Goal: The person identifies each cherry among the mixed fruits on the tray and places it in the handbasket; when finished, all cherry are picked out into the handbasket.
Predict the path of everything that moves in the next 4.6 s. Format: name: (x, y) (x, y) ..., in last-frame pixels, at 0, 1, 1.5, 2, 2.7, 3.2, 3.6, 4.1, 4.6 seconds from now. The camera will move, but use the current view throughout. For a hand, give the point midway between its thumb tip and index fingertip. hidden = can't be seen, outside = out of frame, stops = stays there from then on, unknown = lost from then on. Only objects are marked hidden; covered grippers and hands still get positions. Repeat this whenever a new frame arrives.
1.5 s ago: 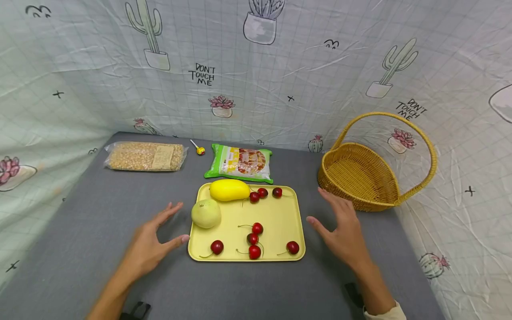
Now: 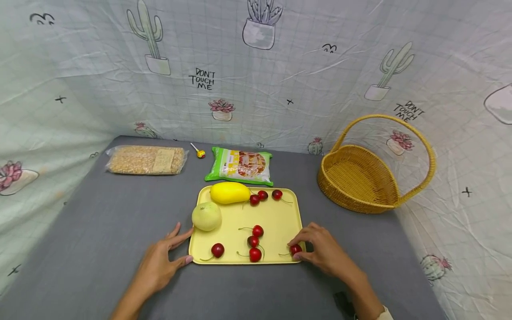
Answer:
red cherry: (295, 251) (305, 222) (316, 207) (328, 193) (336, 180) (341, 172) (343, 168) (342, 170) (339, 173)
right hand: (288, 255) (301, 226) (312, 210) (324, 195) (333, 181) (338, 172) (340, 167) (339, 169) (336, 174)

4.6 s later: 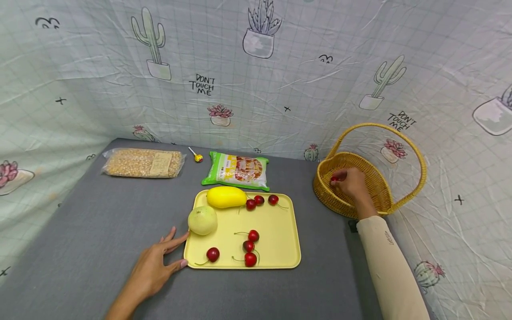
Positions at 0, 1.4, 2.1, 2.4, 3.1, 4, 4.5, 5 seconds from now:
red cherry: (213, 254) (213, 254) (213, 254) (213, 254) (213, 254) (213, 254) (213, 255) (220, 247)
right hand: (332, 180) (337, 166) (311, 178) (295, 190) (249, 225) (212, 257) (210, 259) (217, 250)

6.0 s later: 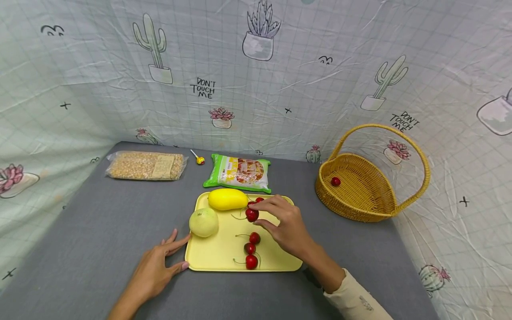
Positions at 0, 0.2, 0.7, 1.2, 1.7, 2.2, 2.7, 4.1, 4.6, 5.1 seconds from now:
red cherry: (252, 214) (259, 210) (282, 196) (298, 190) (315, 185) (328, 180) (339, 178) (347, 178) (347, 181) (347, 183)
right hand: (250, 217) (258, 212) (280, 198) (297, 191) (313, 187) (328, 182) (338, 178) (346, 179) (347, 183) (347, 185)

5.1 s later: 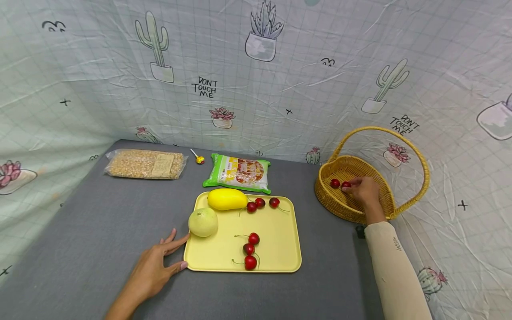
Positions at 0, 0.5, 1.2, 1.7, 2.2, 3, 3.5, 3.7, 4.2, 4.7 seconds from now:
red cherry: (274, 203) (274, 203) (274, 203) (274, 203) (274, 203) (274, 203) (275, 203) (275, 204) (276, 199) (282, 192)
right hand: (346, 187) (350, 180) (342, 171) (315, 182) (291, 192) (272, 201) (270, 203) (270, 204) (273, 201) (279, 194)

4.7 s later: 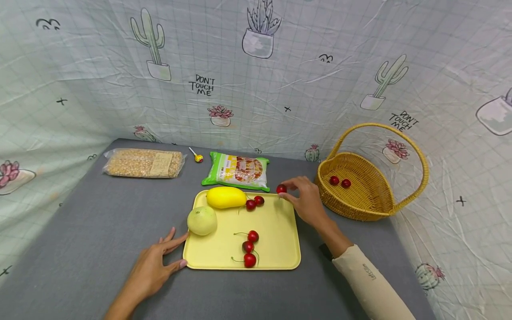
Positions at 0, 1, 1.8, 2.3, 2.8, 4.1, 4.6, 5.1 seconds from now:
red cherry: (281, 189) (310, 179) (333, 178) (344, 179) (347, 181) (341, 188) stops
right hand: (278, 191) (308, 179) (331, 178) (342, 178) (346, 180) (339, 188) (342, 184) (338, 177)

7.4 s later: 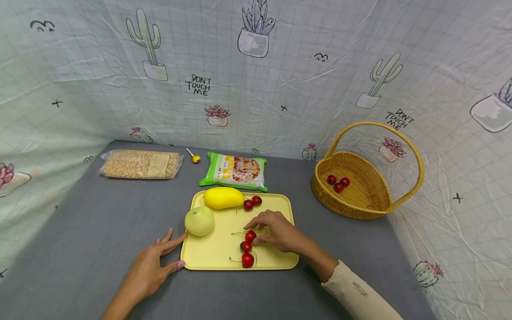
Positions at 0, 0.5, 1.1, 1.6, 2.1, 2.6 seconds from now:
red cherry: (250, 236) (251, 232) (262, 214) (276, 200) (293, 189) (313, 180)
right hand: (247, 237) (248, 235) (259, 216) (273, 203) (291, 191) (313, 181)

